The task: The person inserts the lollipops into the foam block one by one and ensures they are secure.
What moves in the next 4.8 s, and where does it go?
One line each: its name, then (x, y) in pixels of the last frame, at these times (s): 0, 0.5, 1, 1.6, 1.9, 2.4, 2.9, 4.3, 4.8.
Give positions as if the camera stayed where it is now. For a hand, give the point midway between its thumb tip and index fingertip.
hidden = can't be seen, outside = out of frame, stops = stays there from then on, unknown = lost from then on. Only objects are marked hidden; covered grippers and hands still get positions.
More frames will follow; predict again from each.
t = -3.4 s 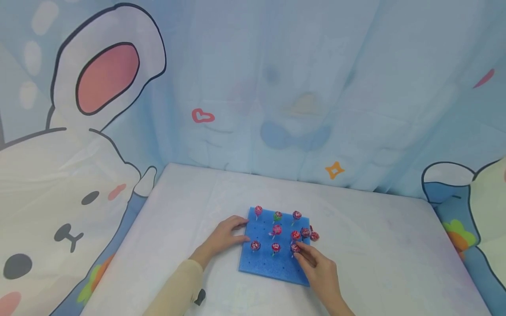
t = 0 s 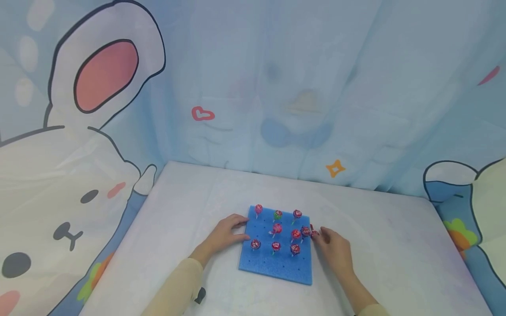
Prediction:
red wrapped lollipop: (315, 234) (315, 234) (316, 233) (319, 228) (319, 226) (321, 223) (323, 225) (311, 247) hidden
right hand: (330, 229) (328, 232) (329, 231) (332, 226) (332, 224) (335, 221) (337, 223) (325, 243) unknown

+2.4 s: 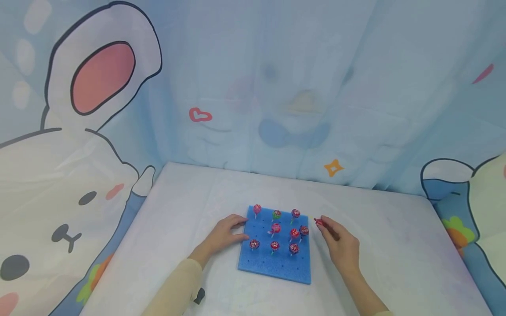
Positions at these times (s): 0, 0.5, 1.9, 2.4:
red wrapped lollipop: (319, 222) (321, 224) (310, 246) hidden
right hand: (333, 220) (335, 222) (323, 242) unknown

